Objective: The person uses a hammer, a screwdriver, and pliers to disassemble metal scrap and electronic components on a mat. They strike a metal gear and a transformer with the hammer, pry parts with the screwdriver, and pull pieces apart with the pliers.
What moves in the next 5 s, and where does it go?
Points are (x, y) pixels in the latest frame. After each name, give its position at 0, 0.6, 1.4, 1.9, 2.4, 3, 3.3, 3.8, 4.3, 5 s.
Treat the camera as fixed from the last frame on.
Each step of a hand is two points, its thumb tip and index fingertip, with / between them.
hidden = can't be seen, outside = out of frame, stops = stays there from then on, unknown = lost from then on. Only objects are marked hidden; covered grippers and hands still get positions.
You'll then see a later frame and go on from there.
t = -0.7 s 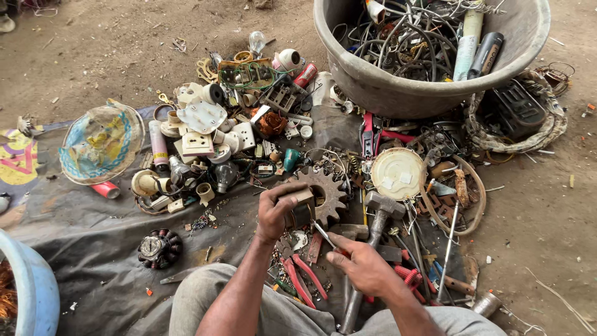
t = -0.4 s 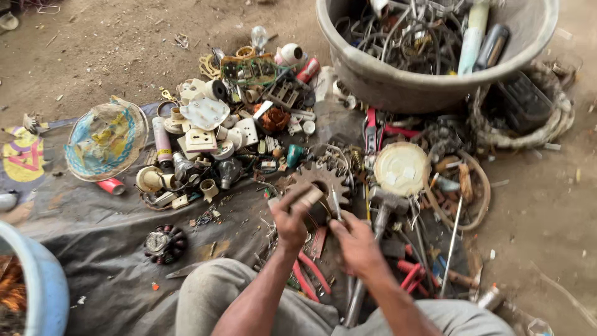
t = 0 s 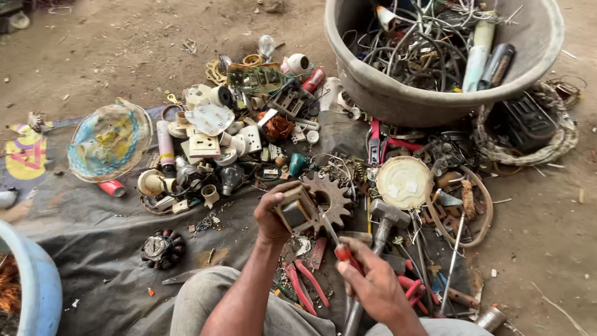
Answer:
small metal transformer: (296, 209) (301, 212) (306, 206) (311, 213) (318, 224) (320, 244) (326, 250) (334, 220) (323, 220) (294, 226)
red-handled screwdriver: (341, 250) (341, 256) (328, 252) (315, 269) (357, 263) (348, 268) (353, 270) (347, 256) (339, 274) (332, 300)
red-handled pliers: (300, 279) (300, 279) (300, 279) (300, 279) (300, 279) (300, 279) (300, 279) (300, 279) (300, 279) (317, 289)
left hand: (279, 193)/(300, 180) (290, 201)/(309, 188) (296, 197)/(302, 182) (303, 206)/(304, 195) (312, 199)/(326, 199) (328, 219)/(332, 223) (329, 220)/(335, 224) (313, 196)/(329, 195) (302, 201)/(313, 194) (258, 210)/(285, 202)
right hand: (343, 265)/(343, 242) (348, 255)/(336, 250) (332, 252)/(325, 241) (331, 241)/(330, 229) (338, 239)/(343, 243) (338, 248)/(340, 262) (345, 253)/(346, 265) (351, 226)/(344, 228) (337, 241)/(332, 239) (315, 292)/(329, 281)

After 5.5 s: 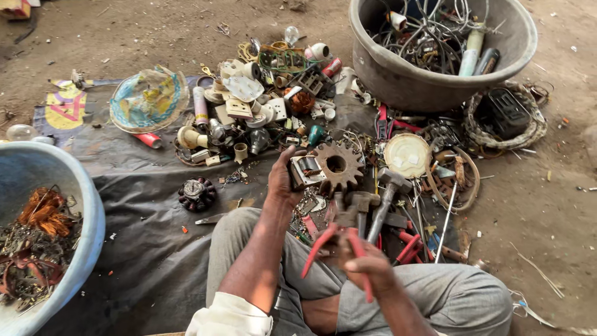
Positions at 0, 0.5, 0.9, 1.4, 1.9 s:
small metal transformer: (306, 171) (320, 182) (321, 184) (323, 187) (318, 185)
left hand: (292, 147)/(305, 150) (315, 161)/(322, 164) (317, 162)/(322, 164) (322, 166)/(328, 169) (316, 166)/(320, 168)
right hand: (353, 264)/(339, 244) (331, 266)/(320, 253) (337, 267)/(329, 257) (341, 262)/(336, 251) (334, 232)/(327, 241)

